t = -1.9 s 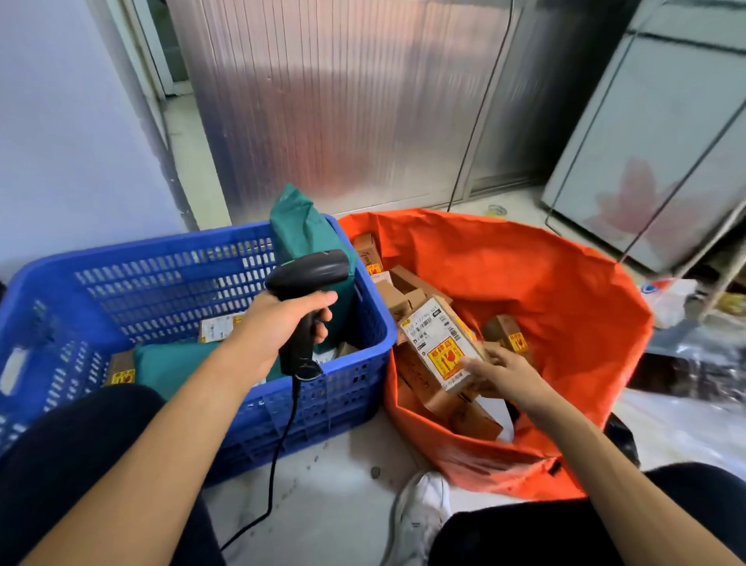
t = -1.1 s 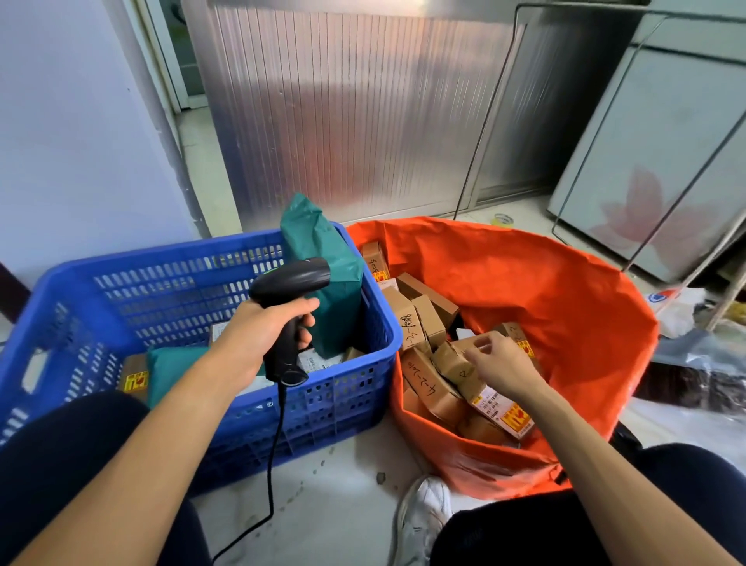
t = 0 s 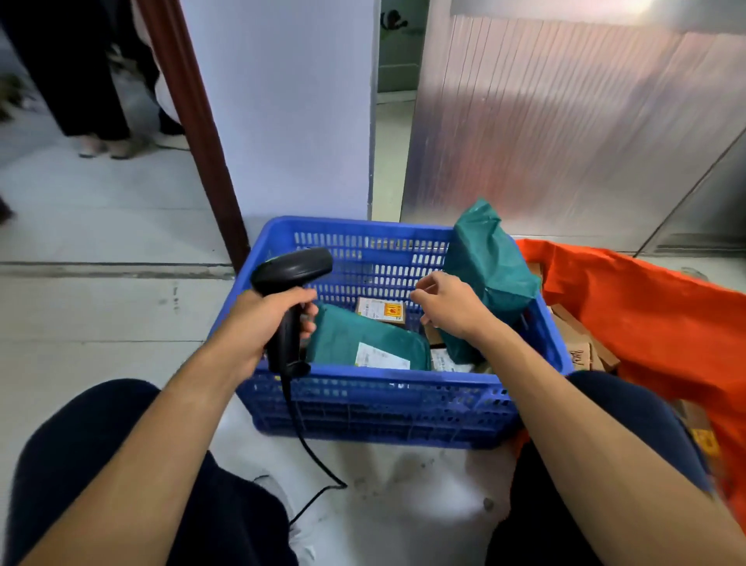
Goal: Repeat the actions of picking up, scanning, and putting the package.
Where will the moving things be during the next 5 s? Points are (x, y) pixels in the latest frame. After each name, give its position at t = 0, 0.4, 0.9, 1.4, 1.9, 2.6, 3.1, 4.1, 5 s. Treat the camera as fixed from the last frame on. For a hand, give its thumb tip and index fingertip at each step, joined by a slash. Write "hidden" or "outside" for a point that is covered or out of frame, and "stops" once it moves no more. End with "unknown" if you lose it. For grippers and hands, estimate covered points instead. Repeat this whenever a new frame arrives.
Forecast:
black handheld barcode scanner: (288, 300) (221, 250) (226, 267) (220, 267) (228, 262) (212, 251) (216, 240) (333, 276) (375, 263)
small cardboard box with label and yellow sticker: hidden (277, 356) (277, 356) (277, 356) (278, 372) (275, 326) (330, 276) (409, 238) (450, 226)
left hand: (314, 293)/(313, 299) (244, 246)/(246, 251) (249, 261)/(250, 265) (238, 261)/(241, 264) (245, 256)/(246, 259) (232, 242)/(233, 247) (241, 228)/(242, 239) (372, 239)/(359, 267) (416, 257)/(403, 265)
right hand: (412, 292)/(416, 295) (350, 293)/(355, 296) (315, 318)/(318, 314) (284, 348)/(290, 344) (271, 369)/(275, 356) (276, 321)/(284, 313) (350, 257)/(355, 245) (436, 294)/(416, 245) (473, 239)/(442, 241)

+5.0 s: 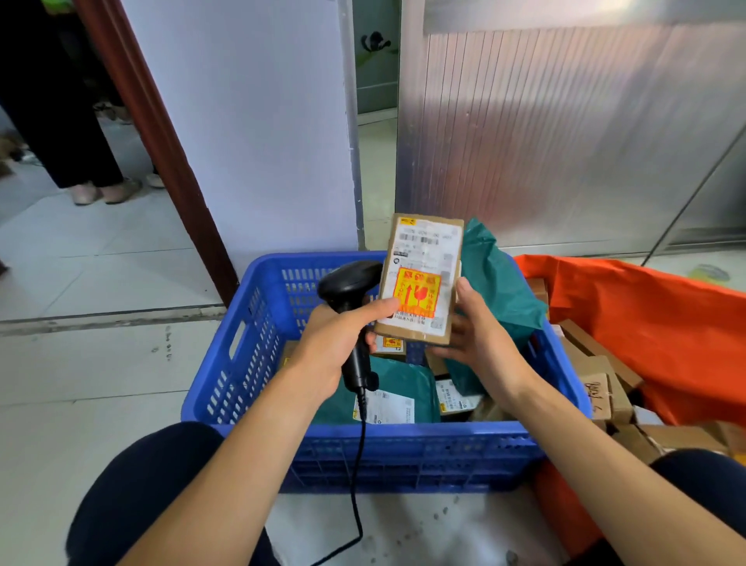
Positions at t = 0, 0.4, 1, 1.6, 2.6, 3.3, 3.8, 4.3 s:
black handheld barcode scanner: (351, 313) (367, 324) (374, 323) (366, 320) (363, 319) (437, 321) (493, 337) (497, 343)
small cardboard box with label and yellow sticker: (421, 279) (444, 303) (468, 299) (479, 299) (480, 301) (594, 349) (685, 429) (637, 439)
left hand: (394, 304)/(384, 310) (405, 309)/(401, 310) (409, 319)/(405, 328) (405, 312)/(401, 319) (400, 313)/(398, 317) (476, 318)/(469, 328) (535, 338)/(525, 344) (537, 345)/(528, 351)
right hand: (454, 280)/(421, 284) (434, 311)/(432, 298) (448, 308)/(479, 293) (459, 306)/(492, 296) (460, 308)/(495, 297) (583, 363)/(626, 357) (688, 438)/(729, 434) (639, 439)/(668, 413)

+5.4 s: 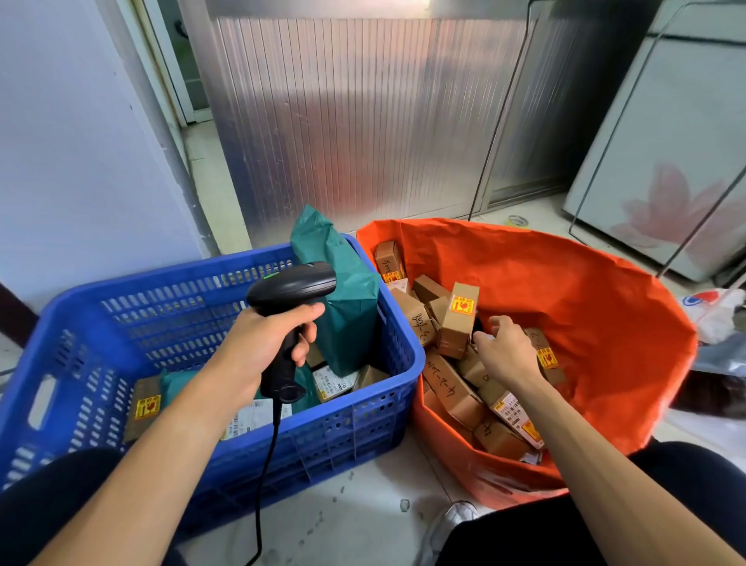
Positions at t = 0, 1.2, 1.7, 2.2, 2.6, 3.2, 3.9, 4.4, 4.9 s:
black handheld barcode scanner: (287, 319) (6, 392) outside (32, 359) (89, 360) (88, 370) (97, 364) (91, 368) (71, 355)
small cardboard box with label and yellow sticker: (243, 350) (243, 350) (243, 350) (243, 350) (243, 350) (243, 350) (243, 350) (246, 350) (239, 329)
flat green plastic parcel with white label: (242, 403) (242, 403) (242, 403) (242, 403) (238, 417) (218, 419) (177, 418) stops
left hand: (322, 308)/(317, 317) (66, 360)/(54, 385) outside (75, 337)/(75, 346) (124, 339)/(127, 350) (123, 347)/(125, 360) (124, 338)/(139, 352) (106, 339)/(125, 347) (87, 326)/(100, 338)
right hand: (477, 327)/(492, 317) (222, 302)/(226, 300) (148, 336)/(152, 338) (233, 354)/(239, 352) (278, 395)/(295, 369) (274, 405)/(290, 404) (251, 367)/(267, 353) (267, 364)/(261, 330) (269, 339)/(252, 298)

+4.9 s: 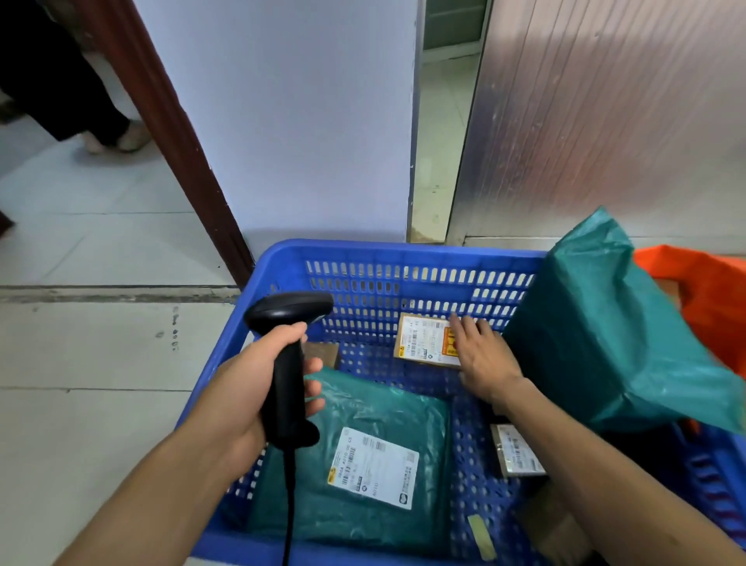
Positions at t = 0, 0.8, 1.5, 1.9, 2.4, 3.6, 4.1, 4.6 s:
black handheld barcode scanner: (287, 356) (291, 468) (370, 495) outside outside outside outside outside
small cardboard box with label and yellow sticker: (431, 341) (478, 516) outside (712, 505) (725, 499) outside outside outside
left hand: (310, 325)/(316, 339) (387, 446)/(369, 430) (454, 475)/(444, 452) outside outside outside outside outside
right hand: (460, 366)/(456, 308) outside/(563, 482) outside (630, 540)/(700, 489) (640, 531)/(714, 480) outside outside outside

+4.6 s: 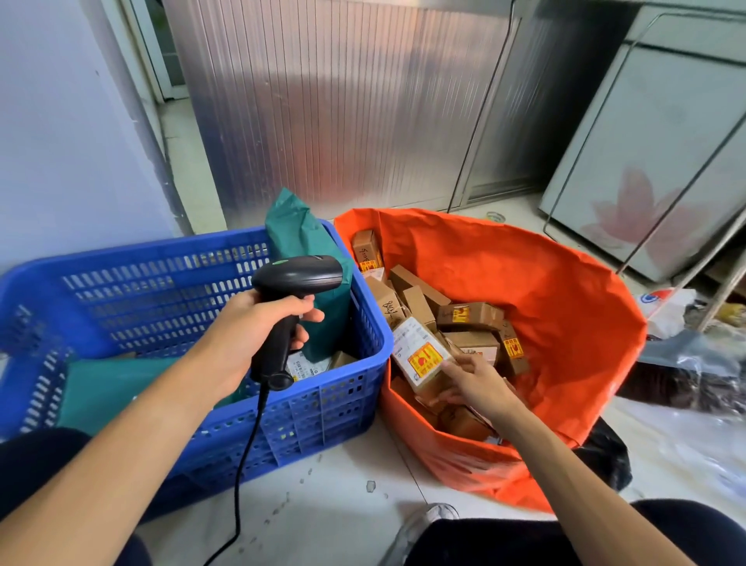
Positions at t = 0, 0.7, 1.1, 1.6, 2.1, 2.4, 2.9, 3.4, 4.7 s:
black handheld barcode scanner: (287, 308) (249, 311) (145, 322) outside outside outside outside outside outside
small cardboard box with label and yellow sticker: (422, 356) (407, 348) stops
flat green plastic parcel with white label: (131, 391) (131, 391) (131, 391) (131, 391) (131, 391) (131, 391) (120, 402) (132, 400) (122, 317)
left hand: (309, 305)/(313, 300) (272, 301)/(274, 298) (172, 308)/(179, 304) outside outside outside outside outside outside
right hand: (442, 362)/(447, 360) (450, 334)/(441, 327) (369, 306)/(356, 308) (222, 300)/(212, 309) (104, 342)/(107, 354) (57, 390)/(79, 400) (45, 415)/(82, 389) (81, 369)/(110, 358) (159, 289)/(183, 261)

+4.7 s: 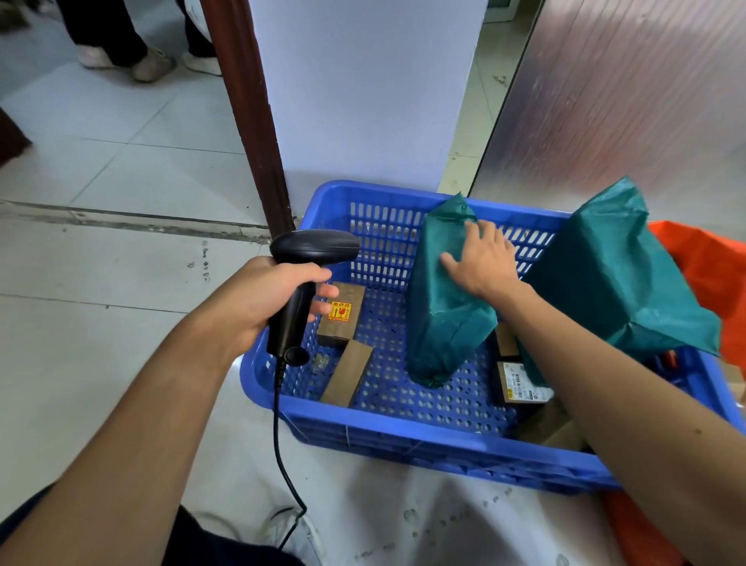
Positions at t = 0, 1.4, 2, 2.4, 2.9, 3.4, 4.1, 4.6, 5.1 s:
black handheld barcode scanner: (302, 284) (281, 285) (290, 262) (343, 283) (452, 395) (472, 393) (505, 421) (525, 407) (568, 465)
flat green plastic parcel with white label: (449, 292) (585, 342) stops
small cardboard box with label and yellow sticker: (347, 373) (340, 372) (370, 323) (600, 420) hidden hidden hidden hidden outside
left hand: (328, 274)/(328, 270) (306, 274)/(308, 275) (317, 251)/(318, 253) (381, 266)/(378, 268) (525, 380)/(517, 387) (550, 378)/(522, 378) (611, 426)/(559, 396) (615, 413)/(572, 405) (666, 477)/(621, 458)
right hand: (443, 253)/(469, 228) (365, 359)/(346, 341) (377, 327)/(408, 313) (496, 329)/(515, 317) (681, 426)/(676, 390) (677, 448)/outside (682, 434)/(717, 348) (648, 447)/(632, 405) (660, 417)/(705, 399)

